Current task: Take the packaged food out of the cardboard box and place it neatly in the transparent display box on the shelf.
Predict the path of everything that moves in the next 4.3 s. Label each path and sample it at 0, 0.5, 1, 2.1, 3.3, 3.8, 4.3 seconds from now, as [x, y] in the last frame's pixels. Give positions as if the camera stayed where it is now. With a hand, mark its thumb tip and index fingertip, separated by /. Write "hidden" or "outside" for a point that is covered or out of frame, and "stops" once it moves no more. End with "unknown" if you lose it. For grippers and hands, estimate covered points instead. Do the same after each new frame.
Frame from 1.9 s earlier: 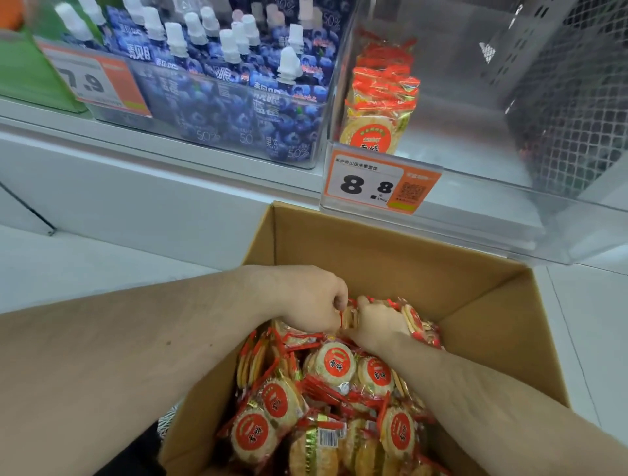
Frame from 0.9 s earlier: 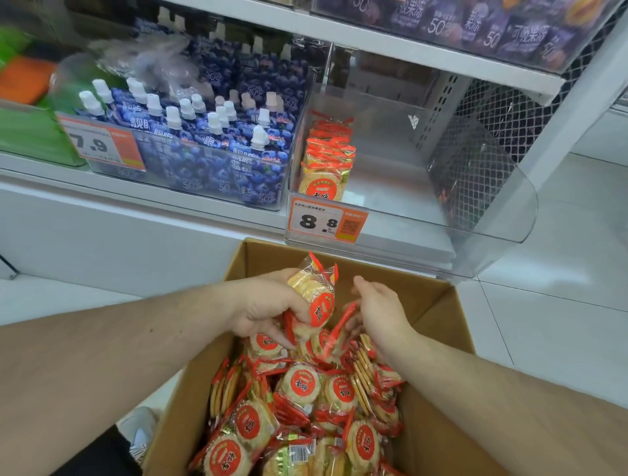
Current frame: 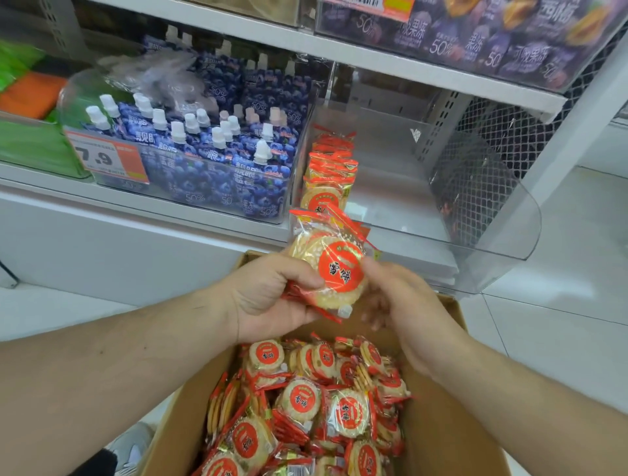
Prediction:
bunch of red-wrapped rice cracker packs: [330, 263] [349, 259] [345, 271] [320, 199] stops
left hand: [321, 291]/[350, 255] [310, 243]/[342, 250] [354, 299]/[362, 258] [312, 249]/[320, 202] [313, 325]/[322, 311] [306, 365]/[314, 342] [303, 373]/[311, 349]
right hand: [359, 259]/[345, 278] [399, 249]/[372, 242] [350, 274]/[347, 261] [316, 219]/[328, 209] [327, 320]/[329, 319] [335, 440]/[329, 368] [329, 401]/[338, 373]

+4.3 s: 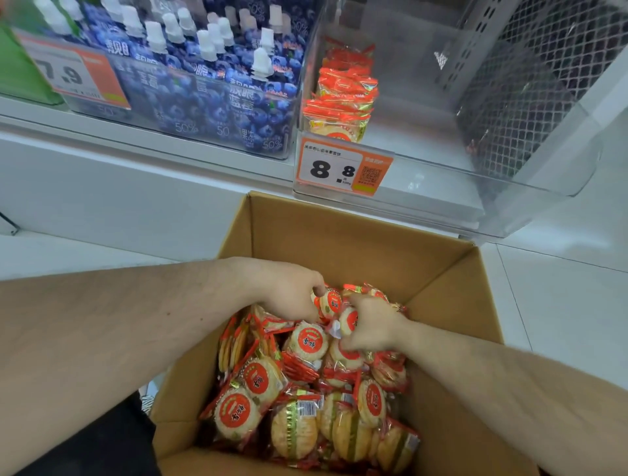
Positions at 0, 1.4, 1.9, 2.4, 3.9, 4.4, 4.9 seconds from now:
bunch of red-wrapped rice cracker packs: [345, 322] [374, 245] [381, 236] [382, 235] [337, 126] [341, 127] [351, 126]
left hand: [313, 318]/[320, 294] [342, 229]/[376, 222] [366, 277]/[387, 230] [381, 266]/[393, 219] [310, 163]/[316, 102] [311, 163]/[318, 102] [325, 64]/[306, 12]
right hand: [339, 344]/[348, 318] [391, 276]/[360, 204] [415, 271]/[403, 147] [382, 214]/[406, 202] [352, 133]/[352, 143] [355, 101]/[362, 142] [395, 52]/[367, 120]

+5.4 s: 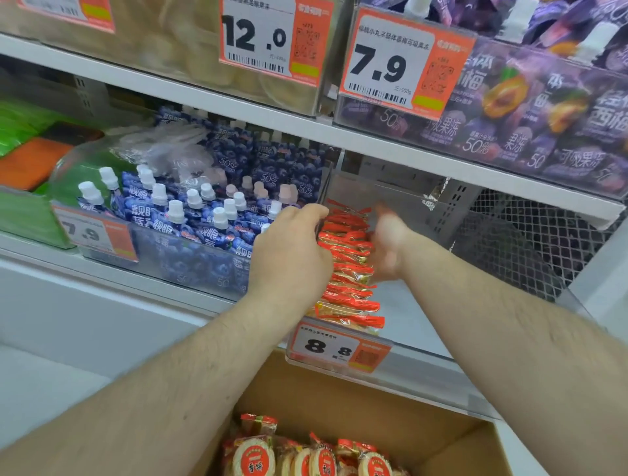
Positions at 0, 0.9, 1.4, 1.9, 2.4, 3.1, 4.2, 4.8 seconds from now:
bunch of red-wrapped rice cracker packs: hidden hidden hidden outside [355, 455] [370, 411] [422, 371] [396, 245]
left hand: [318, 234]/[324, 201] [339, 456]/[356, 444] outside outside outside outside/[375, 405] [429, 392]/[415, 332] [357, 262]/[335, 216]
right hand: [379, 201]/[340, 240] [385, 412]/[418, 454] outside/[345, 465] outside outside/[354, 461] [417, 406]/[417, 392] [438, 384]/[428, 386] [391, 250]/[402, 255]

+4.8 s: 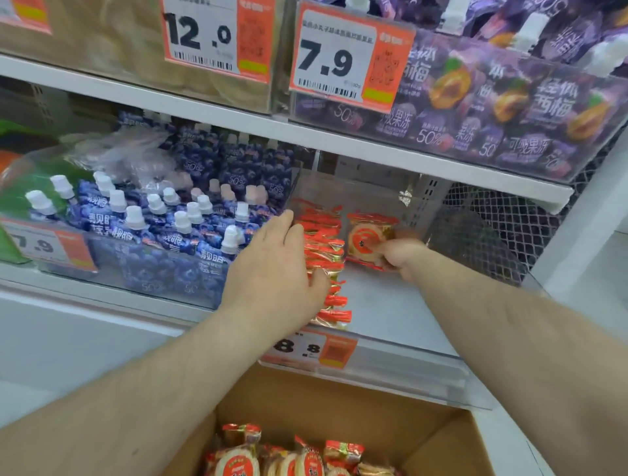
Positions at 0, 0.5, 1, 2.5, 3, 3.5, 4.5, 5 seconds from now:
bunch of red-wrapped rice cracker packs: [369, 241] [355, 239] [356, 242] stops
bunch of red-wrapped rice cracker packs: hidden hidden hidden outside outside outside [358, 468] [354, 464]
left hand: [322, 259]/[299, 214] [317, 258]/[299, 214] [324, 270]/[311, 223] unknown
right hand: [364, 247]/[374, 251] [358, 257]/[362, 257] [357, 257]/[364, 260] outside outside outside/[313, 390] [380, 411]/[381, 410] [355, 421]/[347, 387]

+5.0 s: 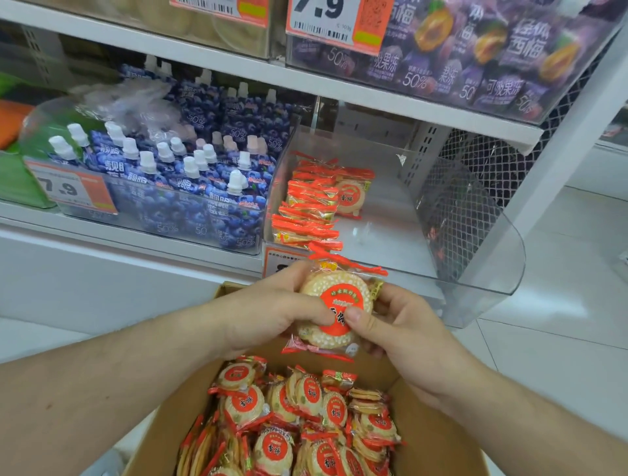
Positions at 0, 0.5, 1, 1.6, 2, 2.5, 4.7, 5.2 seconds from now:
bunch of red-wrapped rice cracker packs: [336, 307] [378, 197] [356, 202] [353, 202] stops
left hand: [337, 325]/[344, 281] [299, 273]/[288, 198] [296, 266]/[285, 188] [301, 266]/[293, 191] [294, 270]/[302, 204] [292, 274]/[293, 206] [304, 362]/[319, 343] unknown
right hand: [342, 312]/[338, 294] [382, 199]/[383, 193] [342, 211]/[355, 208] [334, 221]/[351, 202] [365, 197]/[381, 186] [354, 276]/[355, 233] [334, 321]/[347, 336] unknown

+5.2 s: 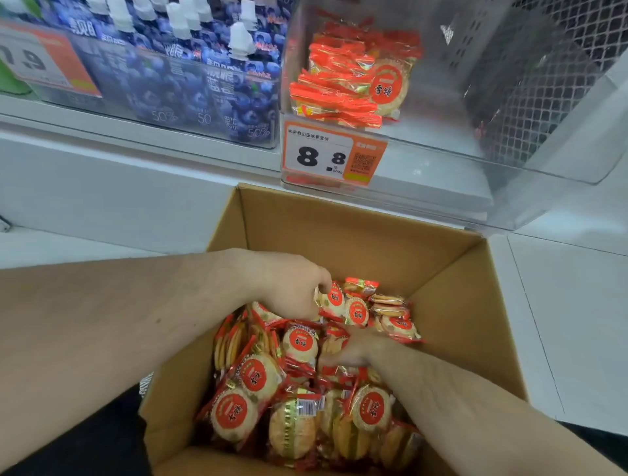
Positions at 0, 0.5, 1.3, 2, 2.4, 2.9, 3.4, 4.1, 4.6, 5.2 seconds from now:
bunch of red-wrapped rice cracker packs: hidden [349, 308] [346, 219] [344, 179] [363, 197] [376, 165] [369, 181] [377, 188] [436, 72] [391, 94]

